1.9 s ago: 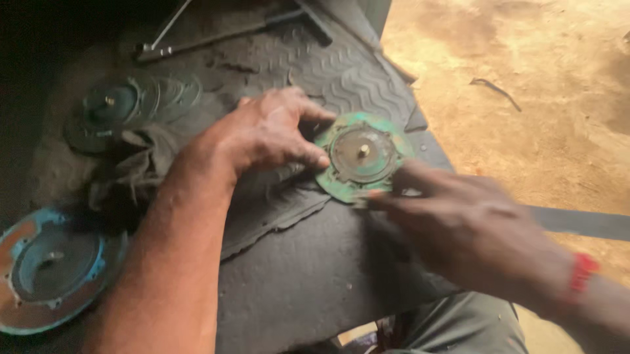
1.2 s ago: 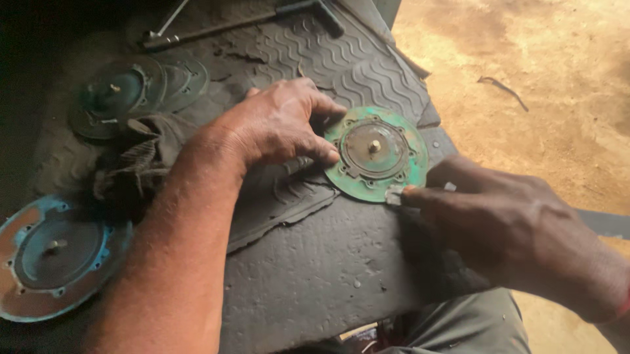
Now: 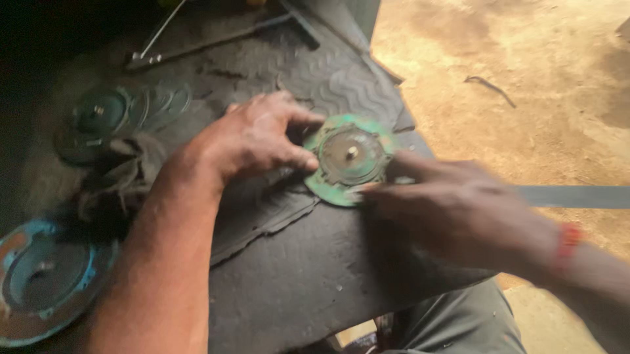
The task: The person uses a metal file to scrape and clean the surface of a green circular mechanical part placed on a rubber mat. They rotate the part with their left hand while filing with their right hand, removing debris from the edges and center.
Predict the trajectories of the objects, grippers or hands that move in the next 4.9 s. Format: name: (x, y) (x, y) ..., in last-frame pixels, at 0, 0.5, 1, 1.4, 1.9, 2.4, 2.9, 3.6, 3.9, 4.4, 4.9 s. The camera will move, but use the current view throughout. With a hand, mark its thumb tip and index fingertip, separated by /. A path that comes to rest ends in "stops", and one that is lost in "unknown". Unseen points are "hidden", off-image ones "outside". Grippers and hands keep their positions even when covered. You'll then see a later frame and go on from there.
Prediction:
long flat metal blade: (537, 196) (560, 186) (561, 195) (570, 202) (565, 193) (564, 190) (570, 189) (562, 197) (562, 197) (552, 197) (545, 188)
left hand: (313, 170)/(324, 117) (312, 167)/(321, 113) (319, 185)/(316, 114) (321, 181)/(313, 114) (319, 187)/(317, 115) (320, 187)/(312, 119) (321, 186)/(314, 118) (323, 191)/(314, 123) (324, 188)/(317, 123) (325, 189)/(318, 122) (323, 184)/(316, 117)
right hand: (408, 230)/(369, 195) (417, 197)/(386, 180) (437, 215)/(386, 177) (435, 199)/(392, 175) (446, 199)/(407, 176) (419, 196)/(394, 171) (441, 185)/(400, 163) (438, 179)/(393, 159) (426, 168)/(391, 157) (417, 173)/(393, 157) (422, 173)/(385, 152)

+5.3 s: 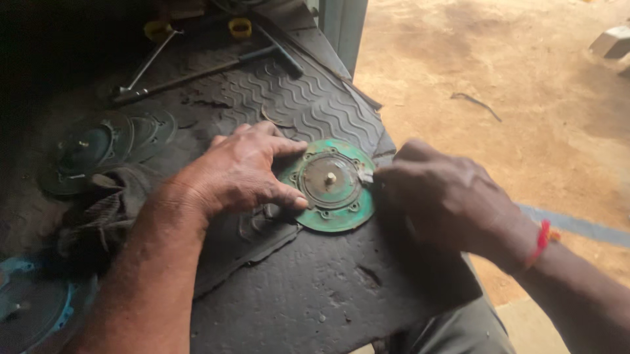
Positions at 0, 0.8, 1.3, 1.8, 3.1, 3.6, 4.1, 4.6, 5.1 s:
long flat metal blade: (530, 213) (525, 215) (506, 197) (522, 220) (486, 230) (523, 240) (526, 235) (520, 241) (519, 245)
left hand: (304, 214)/(301, 148) (304, 210)/(297, 144) (310, 211)/(301, 142) (305, 213)/(301, 142) (360, 248)/(329, 115) (348, 252)/(341, 124) (342, 244)/(327, 135) (343, 246)/(327, 149) (344, 249)/(328, 147)
right hand: (394, 194)/(369, 176) (392, 188)/(365, 172) (396, 186)/(379, 185) (394, 190)/(385, 196) (411, 195)/(407, 165) (418, 201)/(402, 174) (406, 194)/(390, 180) (404, 200)/(391, 183) (403, 199)/(390, 184)

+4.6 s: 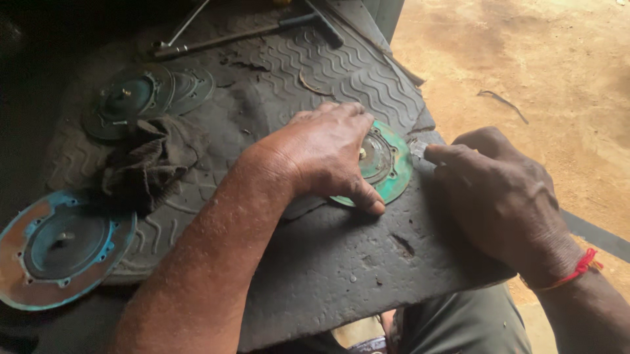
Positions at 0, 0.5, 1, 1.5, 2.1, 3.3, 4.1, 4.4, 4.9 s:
green circular mechanical plate: (364, 160) (363, 162) (363, 161) (360, 165) (362, 164) (366, 165) (354, 166) (352, 168) (357, 166)
long flat metal blade: (568, 220) (566, 224) (570, 227) (586, 221) (574, 202) (564, 188) (520, 168) (522, 170) (519, 162)
left hand: (375, 215)/(364, 119) (376, 218)/(366, 117) (374, 217)/(363, 129) (381, 215)/(367, 122) (380, 215)/(366, 120) (376, 214)/(367, 130) (376, 212)/(366, 95) (368, 211)/(355, 87) (369, 208)/(352, 79)
right hand: (443, 173)/(430, 156) (442, 172)/(429, 156) (442, 173)/(432, 156) (439, 191)/(422, 171) (437, 177)/(416, 172) (414, 157)/(399, 143) (401, 163)/(394, 159) (399, 161)/(390, 160) (393, 156)/(391, 157)

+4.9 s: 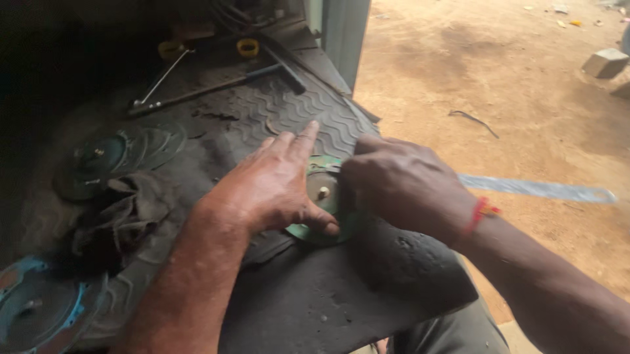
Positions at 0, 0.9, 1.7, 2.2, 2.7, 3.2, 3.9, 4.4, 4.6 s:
long flat metal blade: (471, 182) (449, 172) (460, 175) (456, 176) (501, 192) (446, 177) (523, 165) (521, 197) (512, 197)
left hand: (339, 238)/(312, 115) (336, 240)/(308, 113) (335, 234)/(303, 117) (338, 234)/(306, 113) (332, 232)/(300, 113) (331, 239)/(301, 117) (337, 236)/(308, 115) (364, 239)/(322, 125) (362, 240)/(326, 128)
right hand: (358, 185)/(356, 186) (347, 193)/(344, 187) (344, 182)/(339, 183) (341, 188)/(334, 190) (387, 173)/(375, 177) (400, 166)/(402, 170) (423, 151)/(420, 132) (387, 189)/(380, 176) (381, 186)/(369, 173)

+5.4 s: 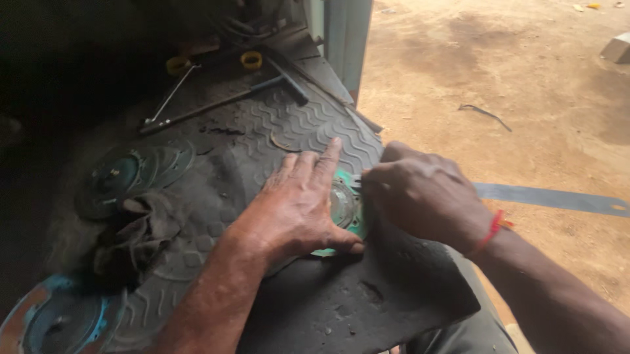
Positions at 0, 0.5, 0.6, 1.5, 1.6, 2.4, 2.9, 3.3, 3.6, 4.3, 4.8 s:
long flat metal blade: (494, 192) (503, 201) (498, 199) (451, 162) (452, 162) (441, 155) (431, 153) (428, 154) (420, 156) (411, 158) (414, 158)
left hand: (357, 252)/(329, 137) (344, 218)/(308, 136) (323, 228)/(301, 175) (313, 224)/(302, 177) (317, 223)/(300, 181) (311, 225)/(301, 183) (316, 227)/(297, 149) (311, 228)/(280, 128) (313, 226)/(281, 126) (317, 228)/(279, 122) (309, 225)/(277, 128)
right hand: (371, 188)/(362, 181) (382, 190)/(375, 188) (374, 193)/(365, 185) (347, 177)/(345, 179) (342, 178)/(338, 177) (329, 186)/(326, 181) (335, 188)/(337, 186) (327, 188)/(320, 183) (322, 204)/(317, 200) (312, 195)/(307, 193) (315, 202)/(304, 196)

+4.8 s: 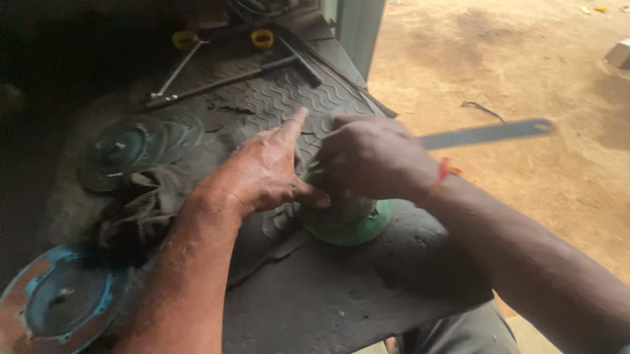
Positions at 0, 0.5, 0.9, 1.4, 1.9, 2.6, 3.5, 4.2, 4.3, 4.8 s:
green circular mechanical plate: (345, 200) (342, 198) (344, 195) (339, 186) (336, 188) (335, 187) (334, 184) stops
long flat metal blade: (433, 142) (491, 202) (494, 201) (532, 224) (527, 210) (521, 222) (506, 234) (498, 216) (496, 220) (493, 204)
left hand: (322, 208)/(290, 109) (360, 210)/(337, 182) (354, 190)/(335, 186) (359, 223)/(335, 132) (361, 230)/(337, 148) (360, 229)/(331, 147) (342, 224)/(325, 145) (338, 225)/(322, 159) (338, 227)/(325, 152) (338, 223)/(324, 157)
right hand: (328, 185)/(317, 179) (388, 174)/(384, 160) (393, 174)/(386, 153) (421, 188)/(404, 176) (402, 191)/(384, 184) (402, 206)/(381, 185) (390, 221)/(367, 193) (383, 212)/(368, 197) (383, 216)/(362, 192) (385, 204)/(368, 186)

